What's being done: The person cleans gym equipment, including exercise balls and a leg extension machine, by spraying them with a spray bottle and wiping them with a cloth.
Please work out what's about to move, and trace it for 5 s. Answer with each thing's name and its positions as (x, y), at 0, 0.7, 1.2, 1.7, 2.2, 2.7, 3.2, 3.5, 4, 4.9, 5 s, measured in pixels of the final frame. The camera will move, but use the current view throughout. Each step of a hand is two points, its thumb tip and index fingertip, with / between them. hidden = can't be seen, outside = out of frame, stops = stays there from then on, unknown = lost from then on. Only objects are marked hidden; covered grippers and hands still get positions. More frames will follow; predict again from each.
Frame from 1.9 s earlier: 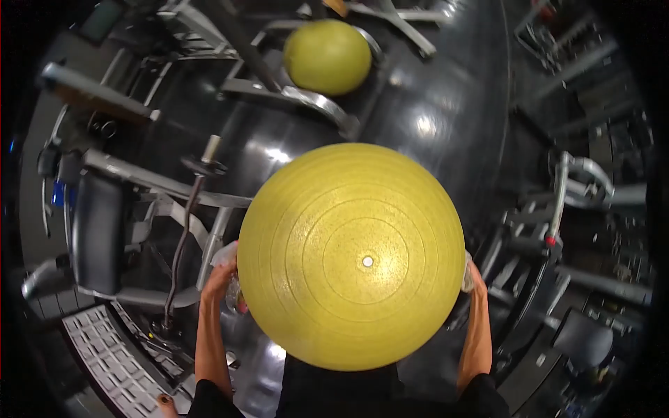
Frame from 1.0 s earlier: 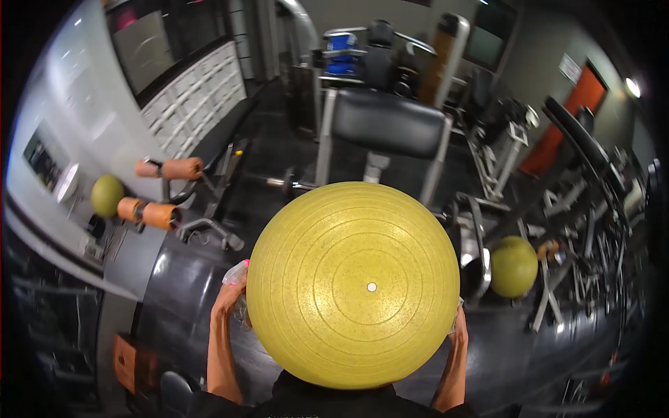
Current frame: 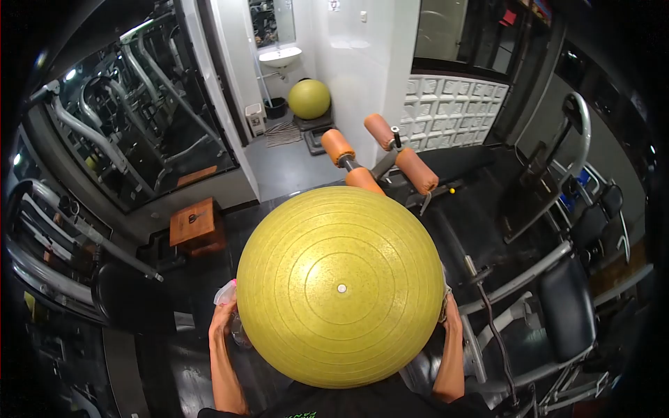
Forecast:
yellow exercise ball: (341, 286) (272, 187) (264, 142) (277, 106) (285, 84) (287, 76) (300, 64) (307, 64) (312, 72) (322, 93) (323, 91)
clear spray bottle with pink nozzle: (232, 309) (203, 239) (205, 175) (225, 127) (242, 98) (250, 84) (268, 70) (279, 70) (297, 78) (302, 100) (303, 100)
off-white cleaning cloth: (444, 298) (376, 190) (356, 160) (352, 128) (343, 110) (336, 96) (332, 89) (331, 94) (329, 106) (326, 123) (329, 117)
left hand: (237, 293)/(239, 287) (204, 222)/(205, 223) (208, 162)/(211, 165) (230, 116)/(231, 122) (247, 90)/(249, 94) (256, 78)/(257, 81) (274, 65)/(276, 68) (286, 66)/(287, 69) (304, 78)/(306, 81) (311, 100)/(310, 104) (311, 101)/(310, 104)
right hand: (446, 287)/(436, 284) (369, 186)/(363, 188) (349, 156)/(346, 162) (348, 124)/(345, 129) (341, 96)/(339, 101) (335, 89)/(336, 96) (335, 82)/(336, 89) (334, 88)/(334, 95) (318, 107)/(317, 114) (325, 123)/(330, 123) (326, 117)/(332, 117)

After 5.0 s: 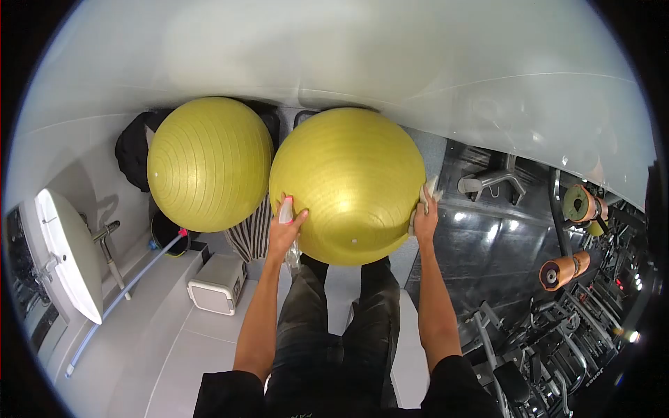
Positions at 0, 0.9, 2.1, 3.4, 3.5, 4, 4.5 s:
yellow exercise ball: (348, 186) (357, 199) (510, 375) hidden hidden hidden hidden
clear spray bottle with pink nozzle: (290, 232) (268, 220) (508, 368) (573, 325) (577, 319) (586, 316) (595, 300)
off-white cleaning cloth: (426, 199) (435, 208) (485, 371) (548, 353) (549, 349) (563, 332) (584, 310)
left hand: (305, 211)/(294, 205) (283, 213)/(276, 203) (505, 372)/(517, 361) (570, 332)/(573, 324) (574, 324)/(579, 316) (589, 315)/(591, 309) (594, 303)/(594, 300)
right hand: (420, 204)/(425, 186) (443, 213)/(449, 195) (487, 377)/(493, 370) (546, 358)/(546, 355) (548, 353)/(549, 350) (563, 335)/(562, 334) (583, 312)/(584, 309)

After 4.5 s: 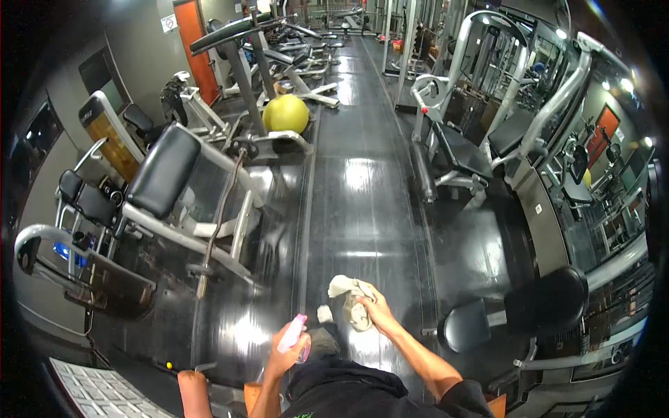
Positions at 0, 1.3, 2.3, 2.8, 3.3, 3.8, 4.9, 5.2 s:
yellow exercise ball: (285, 116) (285, 116) (285, 116) (285, 116) (285, 116) (285, 115) (341, 118) (348, 122)
clear spray bottle with pink nozzle: (297, 340) (331, 121) (350, 74) (316, 87) (295, 104) (285, 106) (331, 104) (337, 104)
off-white cleaning cloth: (352, 300) (369, 111) (357, 83) (355, 78) (324, 97) (294, 93) (356, 99) (362, 105)
left hand: (307, 337)/(304, 324) (337, 119)/(335, 116) (354, 73)/(353, 72) (316, 86)/(316, 87) (290, 98)/(288, 102) (287, 104)/(282, 105) (333, 103)/(332, 104) (340, 103)/(340, 104)
right hand: (357, 299)/(355, 284) (374, 109)/(374, 105) (359, 78)/(353, 82) (355, 75)/(353, 79) (327, 93)/(326, 97) (295, 89)/(296, 91) (356, 99)/(358, 97) (361, 107)/(361, 104)

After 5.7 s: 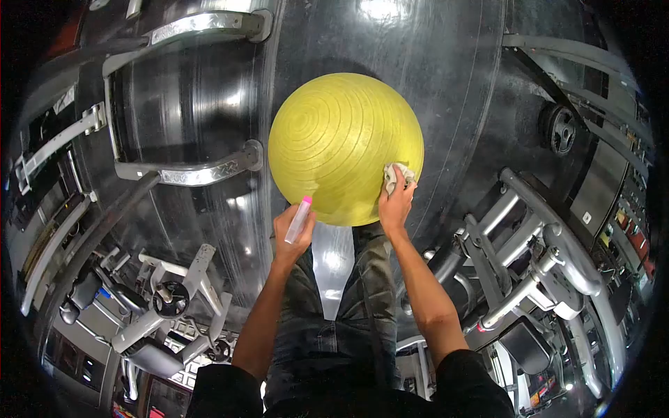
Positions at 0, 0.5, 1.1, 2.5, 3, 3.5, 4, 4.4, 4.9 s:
yellow exercise ball: (346, 148) (343, 153) (353, 151) (354, 147) (340, 156) (331, 168) stops
clear spray bottle with pink nozzle: (297, 225) (304, 217) (325, 202) (324, 201) (294, 211) (266, 220) (297, 200) (294, 202) (291, 200)
off-white cleaning cloth: (397, 178) (390, 188) (418, 128) (402, 139) (407, 148) (367, 176) (391, 144) (354, 147) (338, 148)
left hand: (312, 213)/(305, 220) (316, 210)/(310, 216) (327, 172)/(327, 170) (316, 167)/(322, 168) (291, 182)/(292, 180) (272, 201)/(271, 195) (309, 197)/(287, 182) (306, 197)/(284, 182) (301, 193)/(279, 178)
right hand: (386, 187)/(397, 166) (379, 197)/(389, 177) (413, 124)/(427, 110) (406, 141)/(411, 121) (400, 164)/(424, 133) (365, 198)/(365, 169) (376, 158)/(390, 137) (363, 164)/(355, 144) (348, 171)/(343, 151)

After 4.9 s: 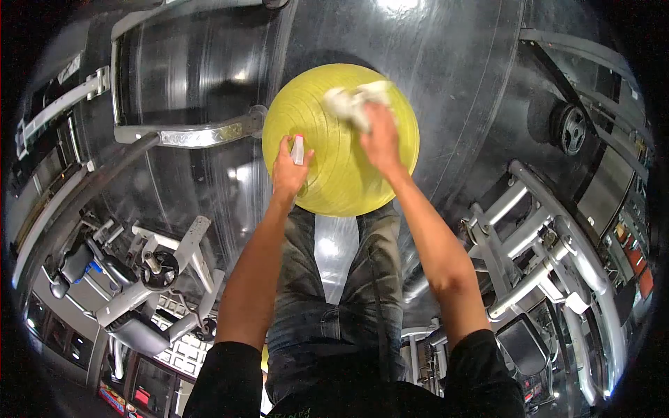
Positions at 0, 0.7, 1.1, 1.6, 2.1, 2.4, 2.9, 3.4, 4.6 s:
yellow exercise ball: (341, 140) (342, 137) (340, 138) (339, 139) (341, 140) (341, 138) (341, 138) (343, 136) (348, 118)
clear spray bottle with pink nozzle: (298, 159) (296, 158) (295, 157) (294, 158) (293, 159) (292, 159) (293, 162) (291, 158) (289, 130)
off-white cleaning cloth: (355, 103) (294, 113) (397, 95) (406, 118) (394, 99) (344, 113) (333, 141) (354, 155) (331, 140)
left hand: (310, 151)/(287, 135) (309, 154)/(290, 135) (308, 151)/(289, 135) (308, 151)/(285, 135) (309, 153)/(287, 138) (311, 151)/(289, 135) (308, 154)/(287, 139) (309, 148)/(285, 132) (311, 114)/(286, 102)
right hand: (363, 129)/(361, 106) (331, 139)/(309, 126) (402, 122)/(395, 99) (415, 127)/(434, 118) (381, 113)/(388, 102) (353, 137)/(361, 113) (358, 157)/(337, 141) (379, 175)/(364, 160) (347, 166)/(330, 154)

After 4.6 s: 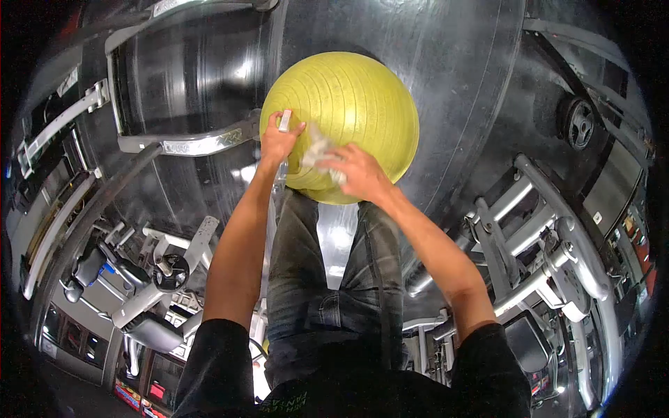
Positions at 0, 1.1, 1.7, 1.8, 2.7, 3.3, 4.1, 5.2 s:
yellow exercise ball: (340, 127) (338, 136) (342, 131) (337, 127) (328, 135) (330, 132) (324, 126) (348, 97)
clear spray bottle with pink nozzle: (283, 140) (279, 143) (279, 125) (273, 117) (277, 131) (276, 134) (266, 131) (308, 50)
off-white cleaning cloth: (322, 154) (332, 126) (413, 89) (400, 98) (344, 129) (360, 96) (323, 138) (403, 79)
left hand: (304, 124)/(279, 112) (311, 112)/(302, 116) (313, 97)/(296, 86) (310, 84)/(290, 75) (302, 132)/(283, 109) (308, 131)/(289, 107) (284, 137)/(267, 114) (333, 53)/(305, 56)
right hand: (339, 178)/(321, 168) (349, 144)/(339, 120) (413, 97)/(409, 76) (402, 106)/(398, 87) (342, 161)/(331, 137) (365, 129)/(352, 110) (340, 164)/(325, 149) (401, 95)/(404, 83)

